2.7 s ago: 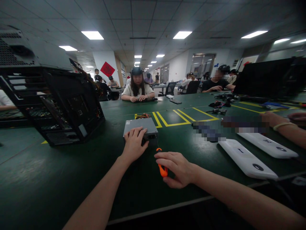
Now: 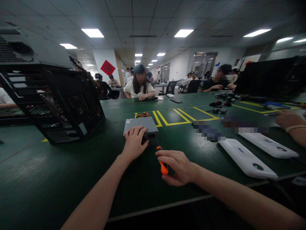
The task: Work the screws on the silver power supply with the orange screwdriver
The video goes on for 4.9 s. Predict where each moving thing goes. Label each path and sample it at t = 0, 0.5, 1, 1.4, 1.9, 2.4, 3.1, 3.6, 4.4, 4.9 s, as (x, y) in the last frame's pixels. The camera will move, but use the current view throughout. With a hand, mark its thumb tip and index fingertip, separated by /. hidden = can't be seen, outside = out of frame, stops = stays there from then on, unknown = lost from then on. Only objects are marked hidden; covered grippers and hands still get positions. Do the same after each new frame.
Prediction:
orange and black screwdriver: (161, 158) (161, 155) (161, 157) (161, 158) (161, 158) (161, 159) (161, 157) (163, 154) (169, 152) (166, 153)
right hand: (162, 179)/(158, 161) (164, 175)/(157, 159) (163, 176)/(157, 162) (161, 178)/(156, 162) (160, 179)/(156, 164) (158, 179)/(159, 164) (161, 177)/(157, 162) (163, 170)/(159, 157) (164, 163)/(165, 154) (165, 168)/(164, 154)

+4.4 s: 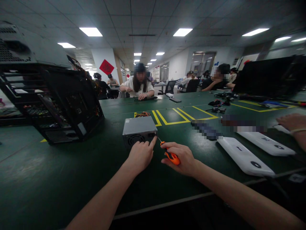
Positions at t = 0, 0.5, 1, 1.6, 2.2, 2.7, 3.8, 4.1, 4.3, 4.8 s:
orange and black screwdriver: (168, 151) (166, 152) (165, 153) (165, 154) (164, 154) (163, 155) (164, 156) (164, 155) (165, 153) (167, 147)
left hand: (152, 151)/(156, 138) (153, 153)/(156, 137) (154, 153)/(156, 137) (155, 154)/(156, 137) (156, 153)/(157, 139) (154, 153)/(156, 137) (155, 150)/(155, 147) (143, 134)/(144, 128) (142, 136)/(143, 128) (143, 137)/(144, 129)
right hand: (164, 162)/(165, 153) (165, 166)/(163, 152) (164, 167)/(162, 154) (162, 169)/(163, 155) (164, 172)/(161, 155) (163, 171)/(158, 157) (161, 172)/(162, 159) (163, 171)/(161, 157) (164, 168)/(162, 154) (167, 156)/(166, 146)

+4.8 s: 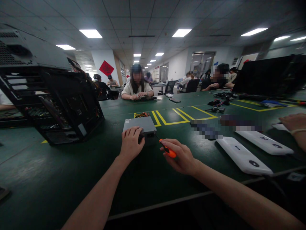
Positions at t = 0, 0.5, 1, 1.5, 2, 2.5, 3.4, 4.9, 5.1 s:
orange and black screwdriver: (165, 147) (165, 151) (162, 154) (160, 154) (162, 154) (163, 153) (159, 158) (152, 161) (152, 161)
left hand: (143, 137)/(143, 129) (143, 138)/(143, 129) (143, 138)/(143, 129) (143, 138)/(144, 129) (144, 139)/(144, 129) (151, 136)/(146, 129) (145, 141)/(145, 128) stops
right hand: (166, 156)/(164, 146) (162, 159)/(162, 152) (161, 169)/(159, 157) (162, 172)/(157, 156) (161, 167)/(158, 158) (161, 164)/(160, 157) (160, 170)/(156, 162) (154, 182)/(149, 168) (154, 183)/(149, 166)

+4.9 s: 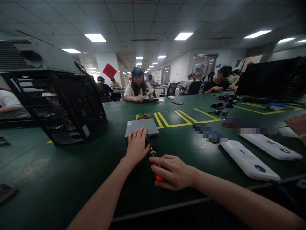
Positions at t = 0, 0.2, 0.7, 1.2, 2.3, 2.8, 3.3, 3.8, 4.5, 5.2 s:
right hand: (157, 185)/(152, 170) (157, 185)/(152, 168) (157, 186)/(152, 168) (158, 176)/(155, 168) (157, 180)/(152, 170) (157, 177)/(152, 168) (158, 170)/(156, 163) (159, 168)/(155, 163) (157, 179)/(152, 167) (156, 178)/(157, 168)

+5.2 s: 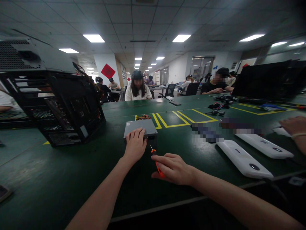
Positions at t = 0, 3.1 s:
orange and black screwdriver: (156, 161) (76, 150)
silver power supply with plain top: (141, 131) (52, 153)
left hand: (145, 139)/(146, 130) (19, 170)/(26, 164)
right hand: (155, 177)/(156, 168) (54, 146)/(78, 132)

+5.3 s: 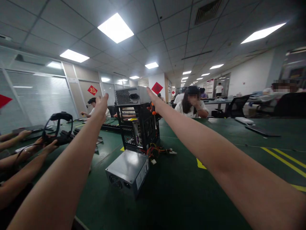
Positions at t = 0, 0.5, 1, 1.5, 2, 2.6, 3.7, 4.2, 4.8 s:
orange and black screwdriver: (154, 114) (183, 138) (228, 175) outside outside hidden hidden (179, 194) outside
silver power supply with plain top: (128, 171) (128, 171) (128, 171) (128, 172) (123, 176) (119, 179) stops
grey power supply with honeycomb grille: (132, 96) (133, 94) (173, 128) (243, 185) (239, 193) (244, 200) stops

